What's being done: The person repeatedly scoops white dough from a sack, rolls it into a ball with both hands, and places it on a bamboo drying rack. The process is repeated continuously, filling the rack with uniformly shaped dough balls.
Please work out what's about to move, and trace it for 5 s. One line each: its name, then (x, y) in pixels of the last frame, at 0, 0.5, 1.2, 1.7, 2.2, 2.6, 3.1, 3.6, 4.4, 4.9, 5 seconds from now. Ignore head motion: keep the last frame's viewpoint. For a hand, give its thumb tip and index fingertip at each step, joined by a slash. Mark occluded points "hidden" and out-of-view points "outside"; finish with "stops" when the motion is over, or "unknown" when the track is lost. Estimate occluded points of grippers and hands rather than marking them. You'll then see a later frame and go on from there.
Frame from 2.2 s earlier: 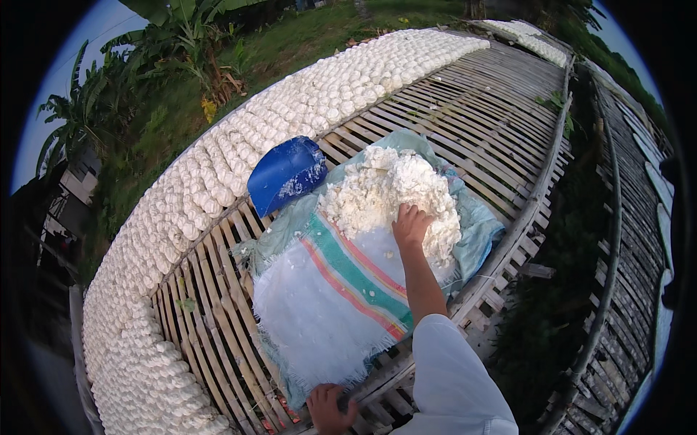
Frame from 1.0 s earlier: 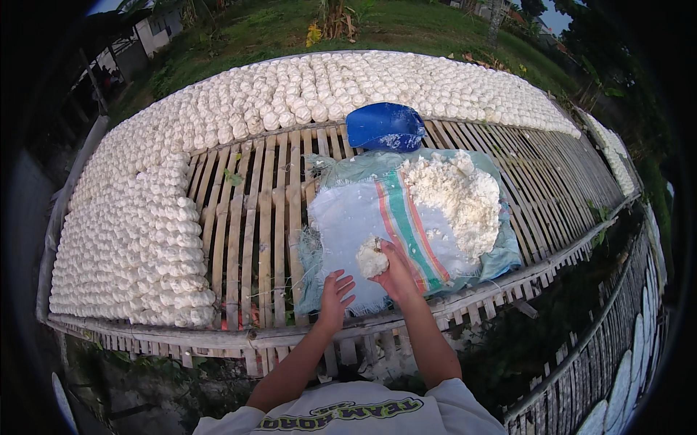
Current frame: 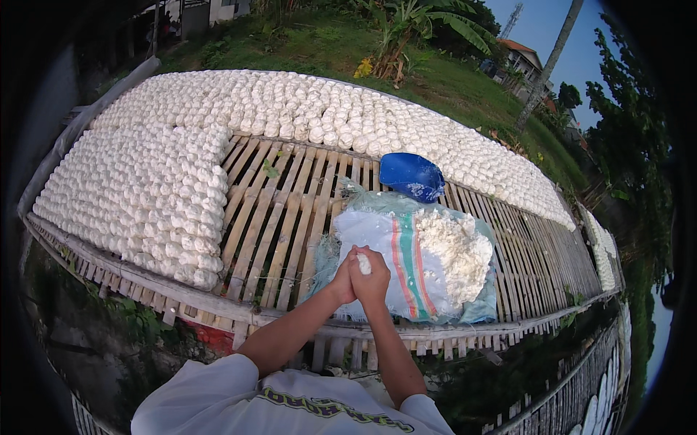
white dough ball: (364, 264) (334, 263) (287, 259) (286, 269) (276, 273) (271, 272) (250, 268) (232, 253) (240, 155) (222, 165) (222, 165)
left hand: (351, 245)/(373, 251) (324, 242)/(347, 251) (283, 243)/(309, 246) (286, 252)/(310, 253) (278, 257)/(295, 248) (267, 254)/(293, 249) (245, 255)/(268, 247) (226, 248)/(247, 241) (225, 307)/(221, 292) (221, 308)/(220, 298) (220, 308)/(219, 302)
right hand: (361, 255)/(365, 246) (329, 260)/(338, 244) (291, 249)/(292, 241) (287, 257)/(286, 254) (269, 266)/(276, 248) (263, 279)/(268, 256) (248, 266)/(251, 252) (229, 246)/(234, 233) (241, 151)/(246, 150) (275, 195)/(270, 202) (297, 225)/(290, 232)

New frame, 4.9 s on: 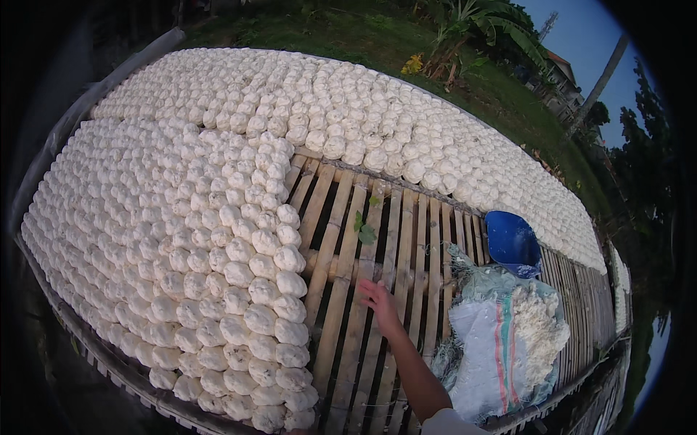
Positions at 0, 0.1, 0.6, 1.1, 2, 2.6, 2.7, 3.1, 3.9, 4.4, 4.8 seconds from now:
white dough ball: hidden hidden hidden hidden (545, 355) (487, 361) stops
left hand: outside outside outside/(451, 434) outside/(461, 423) (458, 433)/(459, 420) (456, 434)/(456, 422) (457, 434)/(457, 423) (459, 434)/(458, 425) stops
right hand: (381, 281)/(363, 280) (411, 329)/(393, 327) (513, 388)/(510, 385) (526, 354)/(533, 355) (535, 348)/(533, 344) (504, 343)/(509, 337) (505, 345)/(507, 339) (506, 356)/(511, 352) (506, 352)/(510, 343) (516, 353)/(513, 348) (495, 375)/(506, 351)

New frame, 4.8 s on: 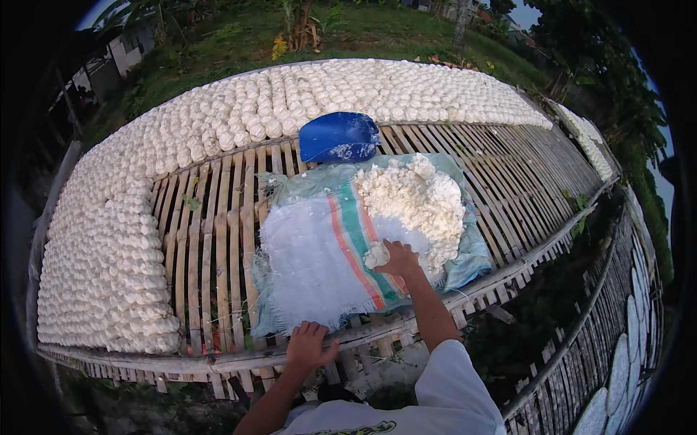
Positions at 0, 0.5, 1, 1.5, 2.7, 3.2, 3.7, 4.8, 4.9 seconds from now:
white dough ball: (378, 256) (376, 252) (396, 259) (410, 254) (272, 324) (262, 340) (221, 335) (207, 337) (206, 341)
left hand: (336, 343)/(325, 333) (335, 344)/(325, 335) (335, 345)/(324, 336) (336, 343)/(326, 332) (246, 299)/(269, 287) (222, 319)/(250, 312) (185, 318)/(215, 313) (182, 315)/(211, 320) (182, 316)/(212, 320)
right hand: (382, 270)/(387, 240) (377, 260)/(385, 244) (388, 245)/(396, 236) (403, 241)/(405, 241) (253, 334)/(249, 305) (239, 344)/(235, 317) (196, 351)/(193, 318) (178, 354)/(178, 332) (178, 355)/(177, 333)

